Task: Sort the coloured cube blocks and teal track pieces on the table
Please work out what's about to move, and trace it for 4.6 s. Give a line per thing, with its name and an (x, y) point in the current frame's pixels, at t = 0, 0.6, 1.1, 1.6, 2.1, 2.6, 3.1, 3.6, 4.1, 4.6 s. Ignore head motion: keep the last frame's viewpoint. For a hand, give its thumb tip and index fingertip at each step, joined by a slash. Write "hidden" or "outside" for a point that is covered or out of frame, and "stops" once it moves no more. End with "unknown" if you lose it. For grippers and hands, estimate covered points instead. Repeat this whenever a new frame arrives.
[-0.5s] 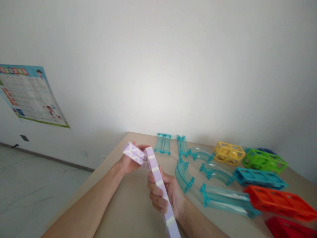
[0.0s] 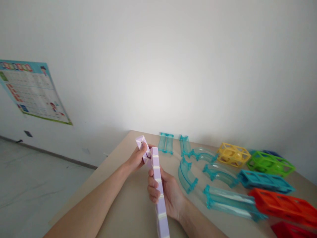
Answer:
purple and white snake puzzle: (158, 180) (153, 182) (162, 178) (161, 178) (154, 189) (157, 186) (162, 185) (158, 186) (160, 188) (162, 188)
left hand: (146, 142)/(155, 149) (147, 143)/(152, 154) (140, 139)/(152, 143) (155, 150)/(157, 148) (155, 163)/(151, 165) (153, 157)/(158, 163) (162, 157)/(160, 163) (162, 153)/(155, 162) (151, 144)/(148, 153) (156, 154)/(161, 147)
right hand: (157, 165)/(152, 174) (155, 166)/(146, 179) (162, 160)/(155, 169) (163, 161)/(154, 171) (152, 174)/(157, 186) (155, 170)/(155, 185) (161, 164)/(156, 171) (160, 162)/(153, 174) (159, 162)/(152, 169) (160, 161)/(153, 167)

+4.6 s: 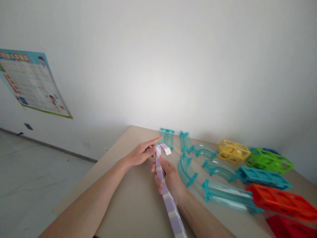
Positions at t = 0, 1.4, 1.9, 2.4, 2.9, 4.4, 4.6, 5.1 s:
purple and white snake puzzle: (162, 181) (165, 180) (165, 181) (163, 184) (164, 184) (171, 183) (169, 183) (163, 185)
left hand: (157, 149)/(162, 142) (152, 146)/(154, 154) (155, 152)/(161, 157) (152, 157)/(159, 156) (154, 163)/(162, 157) (158, 159)/(162, 149) (159, 156)/(162, 153) (154, 148)/(152, 151)
right hand: (161, 156)/(154, 161) (162, 156)/(152, 164) (159, 156)/(152, 166) (153, 164)/(154, 174) (154, 161)/(156, 172) (162, 157)/(158, 165) (162, 157)/(157, 166) (156, 162)/(152, 173)

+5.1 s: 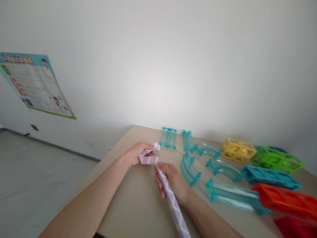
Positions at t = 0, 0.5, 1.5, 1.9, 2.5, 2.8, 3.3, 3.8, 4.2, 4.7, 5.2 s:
purple and white snake puzzle: (165, 184) (168, 181) (167, 182) (165, 180) (157, 180) (157, 181) (160, 185) (163, 183) stops
left hand: (156, 147)/(154, 150) (151, 138)/(158, 142) (161, 142)/(164, 151) (161, 142)/(166, 149) (161, 143)/(162, 155) (161, 142)/(162, 155) (169, 154)/(171, 164) (168, 153)/(171, 165) (168, 152)/(170, 165) (166, 155)/(172, 165) (169, 160)/(175, 171)
right hand: (158, 161)/(155, 172) (164, 156)/(158, 166) (161, 157)/(156, 166) (161, 159)/(156, 167) (151, 165)/(153, 177) (156, 160)/(160, 176) (169, 153)/(167, 163) (173, 151)/(172, 165) (173, 151)/(172, 166) (175, 154)/(171, 163) (177, 152)/(165, 156)

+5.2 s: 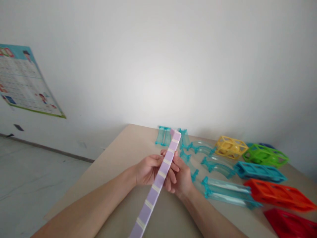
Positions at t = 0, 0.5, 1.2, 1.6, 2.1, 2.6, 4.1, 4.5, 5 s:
purple and white snake puzzle: (158, 182) (163, 183) (163, 189) (163, 189) (165, 186) (169, 187) (165, 179) (157, 174) (155, 172)
left hand: (166, 160)/(172, 171) (155, 140)/(156, 147) (159, 150)/(151, 156) (158, 152)/(151, 156) (160, 148)/(159, 154) (159, 153)/(154, 159) (159, 145)/(159, 158) (129, 128)/(134, 134) (138, 133)/(137, 141)
right hand: (174, 152)/(162, 156) (163, 156)/(155, 164) (158, 158)/(154, 168) (157, 159)/(153, 170) (162, 156)/(155, 165) (160, 156)/(155, 167) (160, 155)/(156, 166) (153, 170)/(147, 168) (152, 163)/(149, 166)

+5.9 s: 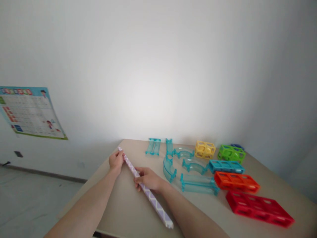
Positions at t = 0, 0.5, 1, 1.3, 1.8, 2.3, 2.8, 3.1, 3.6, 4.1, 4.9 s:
purple and white snake puzzle: (142, 183) (142, 179) (140, 179) (134, 177) (129, 177) (128, 181) (141, 182) stops
curved teal track piece: (168, 169) (168, 169) (168, 169) (168, 169) (168, 169) (168, 169) (168, 169) (167, 169) (163, 162) (159, 159) (156, 156)
curved teal track piece: (195, 166) (195, 166) (195, 166) (195, 166) (195, 166) (195, 166) (195, 166) (196, 163) (183, 157) (177, 155) (172, 151)
curved teal track piece: (184, 153) (184, 153) (184, 153) (184, 153) (184, 153) (184, 153) (184, 153) (184, 153) (182, 150) (181, 147) (181, 145)
straight teal track piece: (199, 184) (199, 184) (199, 184) (199, 184) (199, 184) (199, 184) (199, 184) (189, 179) (181, 166) (177, 162) (175, 161)
right hand: (135, 182)/(129, 174) (139, 183)/(134, 172) (141, 183)/(138, 177) (133, 192)/(132, 178) (127, 197)/(126, 178) (130, 205)/(126, 186) (175, 191)/(170, 172) (174, 180)/(177, 163) (165, 169)/(170, 159) (163, 166)/(172, 149) (166, 167)/(173, 149)

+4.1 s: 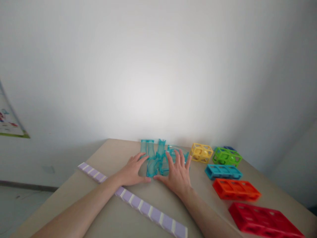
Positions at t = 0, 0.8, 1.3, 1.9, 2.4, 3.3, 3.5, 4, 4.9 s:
purple and white snake puzzle: (127, 196) (127, 196) (128, 195) (141, 164) (148, 168) (201, 190) (200, 193) stops
curved teal track piece: (172, 159) (166, 154) (169, 152) stops
red cube block: (264, 221) (264, 221) (264, 221) (264, 221) (264, 221) (264, 221) (264, 221) (257, 217) (229, 184)
orange cube block: (237, 190) (237, 190) (237, 190) (237, 190) (237, 190) (237, 190) (237, 190) (237, 190) (220, 171)
teal blue cube block: (224, 172) (224, 172) (224, 172) (224, 172) (224, 172) (224, 172) (224, 172) (224, 172) (214, 162)
left hand: (149, 180)/(150, 157) (145, 169)/(142, 153) (136, 166)/(143, 150) (134, 155)/(139, 151) (142, 162)/(142, 143) (147, 182)/(155, 165) (146, 181)/(154, 165) (146, 181)/(154, 162) unknown
right hand: (156, 174)/(167, 153) (159, 174)/(167, 152) (147, 216)/(150, 200) (161, 174)/(159, 171) (149, 185)/(149, 167) (203, 188)/(197, 176) (201, 188)/(197, 181) (235, 201)/(233, 180) (213, 171)/(213, 161)

